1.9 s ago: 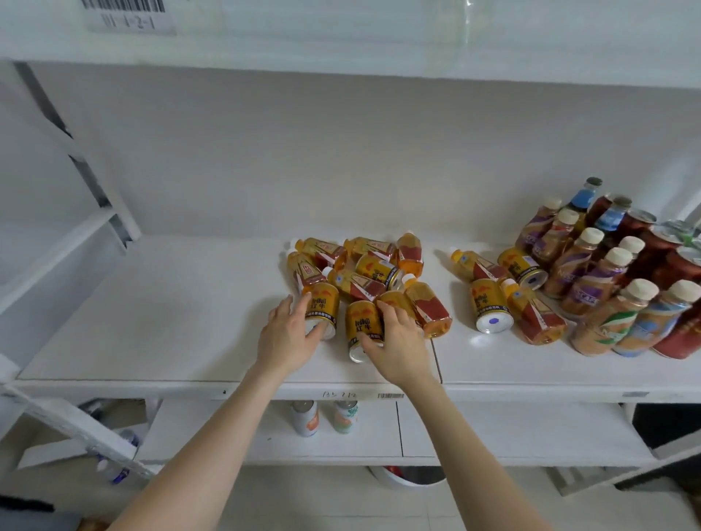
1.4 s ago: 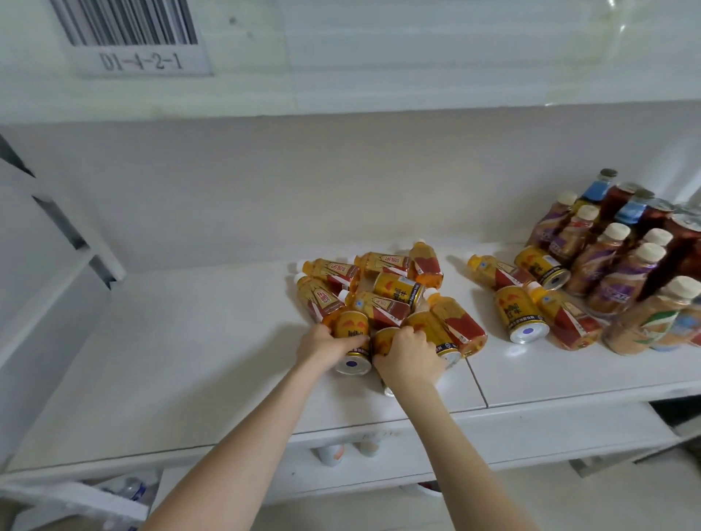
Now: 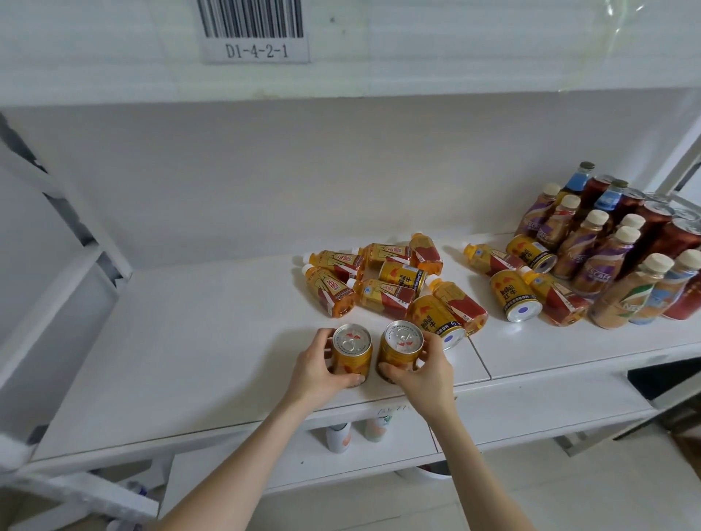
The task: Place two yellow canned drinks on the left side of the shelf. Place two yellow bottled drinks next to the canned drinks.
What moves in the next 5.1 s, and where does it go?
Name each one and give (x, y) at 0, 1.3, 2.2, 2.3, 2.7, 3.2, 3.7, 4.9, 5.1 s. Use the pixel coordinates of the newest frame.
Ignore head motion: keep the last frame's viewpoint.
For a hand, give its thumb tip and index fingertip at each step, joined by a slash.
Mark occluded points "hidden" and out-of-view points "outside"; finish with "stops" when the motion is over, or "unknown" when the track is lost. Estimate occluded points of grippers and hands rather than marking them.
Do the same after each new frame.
yellow drink can: (352, 353) (132, 326) (156, 292) stops
yellow drink can: (401, 349) (188, 319) (191, 286) stops
left hand: (366, 380)/(344, 336) (150, 345)/(124, 313) (166, 309)/(145, 277) (165, 308)/(142, 279) (138, 321)/(128, 290) (191, 364)/(188, 329) (306, 375)/(296, 338) (431, 339)/(413, 316) (405, 325)/(384, 305)
right hand: (381, 367)/(411, 333) (170, 338)/(199, 305) (180, 303)/(200, 280) (175, 304)/(199, 286) (186, 320)/(209, 283) (253, 360)/(285, 321) (360, 373)/(378, 330) (497, 317)/(497, 293) (482, 311)/(480, 287)

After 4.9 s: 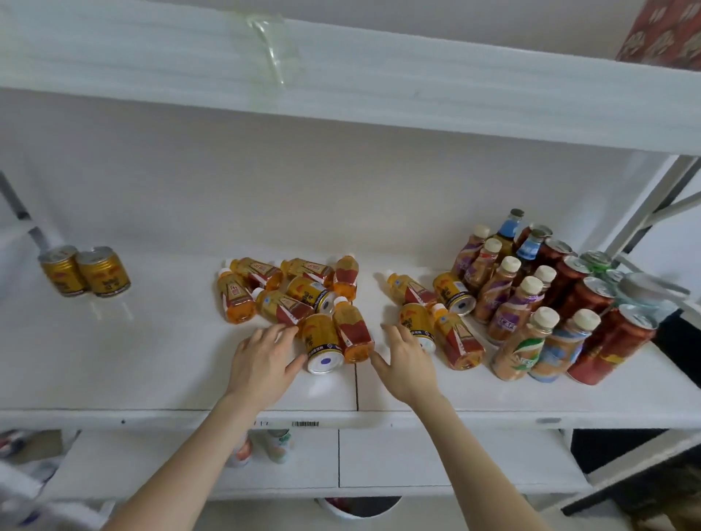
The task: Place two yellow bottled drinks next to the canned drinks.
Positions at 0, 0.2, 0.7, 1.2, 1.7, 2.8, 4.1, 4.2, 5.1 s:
yellow tea bottle with red label: (283, 308) (283, 308) (284, 309) (282, 303) (284, 317) (284, 380) (10, 378) outside (17, 303)
yellow tea bottle with red label: (352, 330) (352, 330) (349, 328) (360, 316) (371, 331) (365, 373) (85, 365) (60, 362) (73, 296)
left hand: (301, 358)/(292, 332) (283, 340)/(271, 318) (297, 298)/(263, 298) (296, 319)/(258, 282) (298, 334)/(280, 303) (301, 410)/(278, 364) (7, 407)/(8, 353) outside (19, 319)/(17, 283)
right hand: (370, 346)/(383, 323) (361, 339)/(372, 315) (339, 327)/(358, 332) (347, 333)/(365, 314) (353, 349)/(374, 321) (345, 394)/(372, 360) (51, 388)/(103, 348) (23, 383)/(78, 346) (48, 307)/(88, 285)

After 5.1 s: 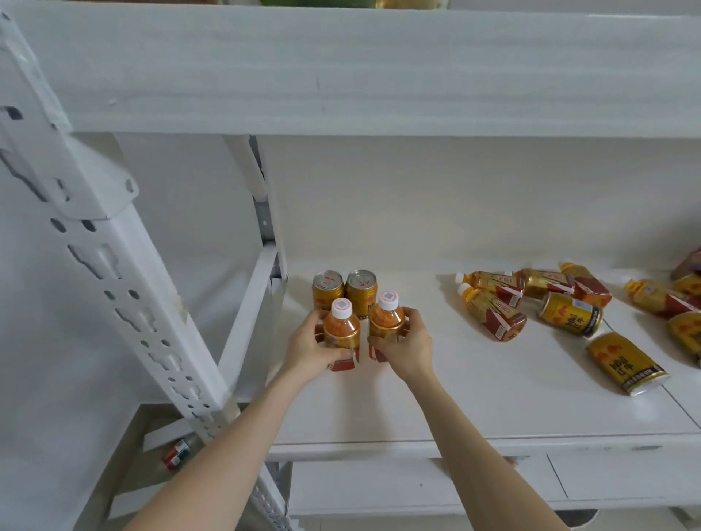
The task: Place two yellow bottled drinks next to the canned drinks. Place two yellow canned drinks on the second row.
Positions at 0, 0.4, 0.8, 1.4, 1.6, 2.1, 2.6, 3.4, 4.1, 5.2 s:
yellow drink can: (571, 313) (571, 313) (571, 313) (571, 313) (571, 313) (571, 313) (571, 313) (571, 313) (571, 313) (586, 315)
yellow drink can: (627, 362) (627, 362) (627, 362) (627, 362) (627, 362) (627, 362) (627, 362) (627, 362) (627, 362) (663, 349)
yellow tea bottle with red label: (342, 334) (393, 311) (400, 295) (396, 286) stops
yellow tea bottle with red label: (387, 324) (430, 302) (431, 293) (426, 286) stops
left hand: (355, 351)/(336, 314) (404, 327)/(389, 298) (406, 309)/(395, 295) (393, 297)/(389, 282) (398, 298)/(388, 278) (392, 361)/(387, 328) (442, 464)/(440, 413) (646, 450)/(623, 411) (620, 328)/(583, 324) (608, 319)/(578, 304)
right hand: (371, 337)/(393, 312) (418, 311)/(432, 296) (422, 301)/(434, 283) (416, 297)/(429, 274) (421, 301)/(431, 278) (447, 368)/(461, 332) (547, 458)/(562, 404) (685, 451)/(694, 407) (667, 374)/(656, 340) (663, 372)/(663, 335)

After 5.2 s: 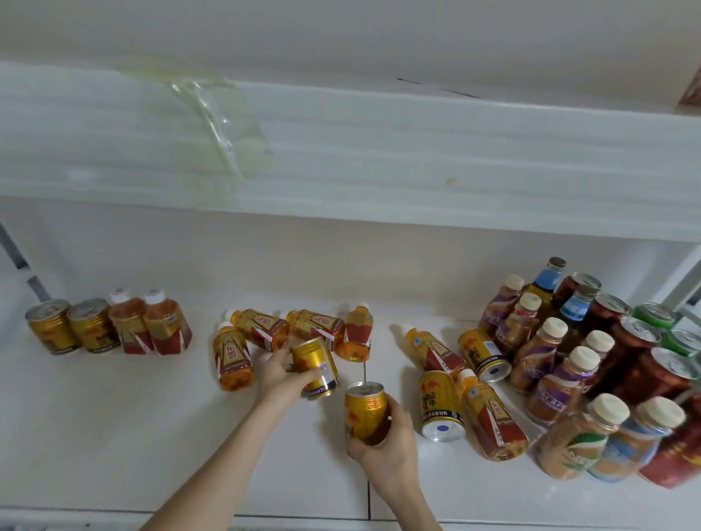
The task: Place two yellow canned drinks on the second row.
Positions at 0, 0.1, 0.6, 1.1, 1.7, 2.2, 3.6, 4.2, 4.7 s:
yellow drink can: (314, 367) (317, 381) (322, 410) (305, 464) (166, 503) (70, 500) (3, 369) (32, 350) (21, 353)
yellow drink can: (367, 413) (371, 416) (376, 424) (367, 448) (267, 476) (153, 471) (42, 370) (73, 350) (70, 353)
left hand: (325, 373)/(309, 353) (330, 396)/(314, 361) (338, 440)/(316, 391) (317, 506)/(301, 444) outside/(164, 481) outside/(71, 473) outside/(11, 353) (26, 375)/(35, 337) (13, 375)/(16, 340)
right hand: (342, 441)/(375, 395) (349, 445)/(379, 401) (357, 450)/(383, 412) (344, 475)/(374, 435) (234, 506)/(279, 454) (117, 510)/(166, 451) (12, 387)/(64, 353) (46, 372)/(90, 344) (29, 385)/(93, 344)

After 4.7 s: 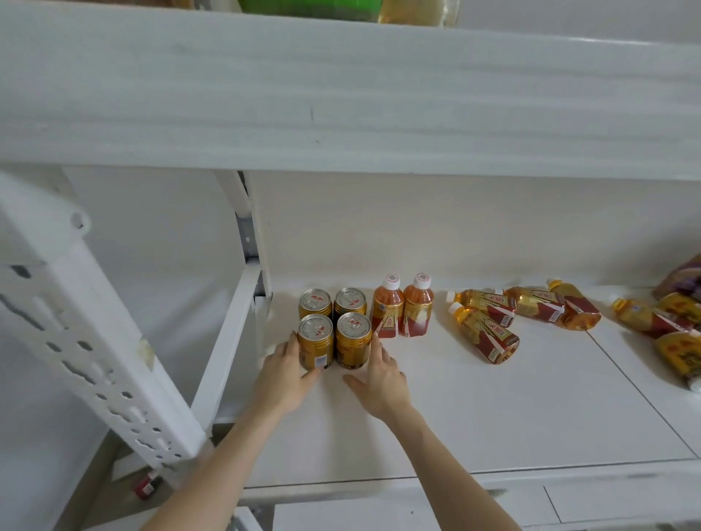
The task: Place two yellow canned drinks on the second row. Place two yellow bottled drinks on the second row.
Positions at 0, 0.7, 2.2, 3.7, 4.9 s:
yellow tea bottle with red label: (533, 303) (533, 303) (533, 303) (557, 308) (687, 402)
yellow tea bottle with red label: (574, 304) (574, 304) (574, 304) (597, 306) outside
left hand: (325, 364)/(298, 331) (347, 489)/(339, 434) (650, 378)/(609, 355) (574, 319)/(542, 306) outside/(659, 388)
right hand: (342, 371)/(375, 330) (420, 471)/(441, 413) (683, 380)/(674, 344) (598, 331)/(590, 307) outside

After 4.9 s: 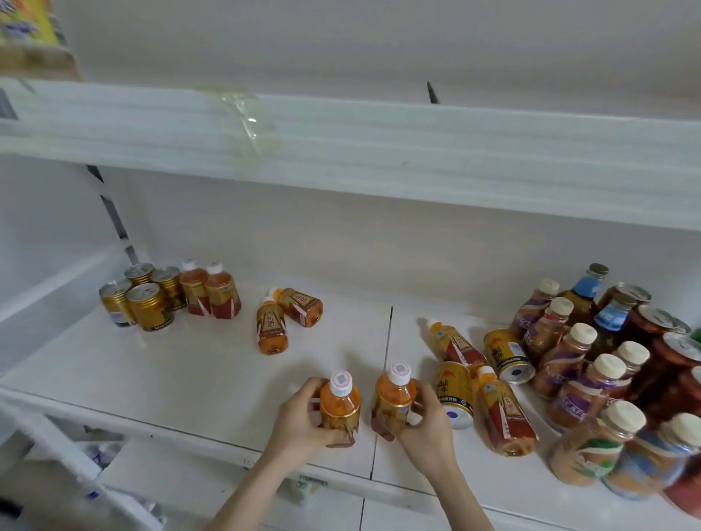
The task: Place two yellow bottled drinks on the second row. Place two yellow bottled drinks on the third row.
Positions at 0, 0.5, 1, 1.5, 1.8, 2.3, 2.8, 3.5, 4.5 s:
yellow tea bottle with red label: (340, 407) (251, 420) (178, 397) (113, 361) (130, 339) (172, 311) (184, 302) stops
yellow tea bottle with red label: (394, 400) (321, 423) (237, 398) (157, 368) (166, 351) (204, 318) (214, 308) (207, 313) (207, 313)
left hand: (354, 440)/(337, 393) (261, 461)/(259, 404) (190, 432)/(192, 377) (119, 389)/(127, 343) (131, 364)/(141, 324) (167, 330)/(175, 301) (174, 317)/(177, 292) (152, 342)/(163, 312) (255, 349)/(258, 341)
right hand: (384, 425)/(398, 391) (309, 442)/(334, 407) (223, 418)/(253, 384) (143, 385)/(172, 356) (152, 362)/(181, 338) (191, 330)/(215, 313) (203, 321)/(224, 304) (189, 341)/(221, 313) (287, 339)/(310, 306)

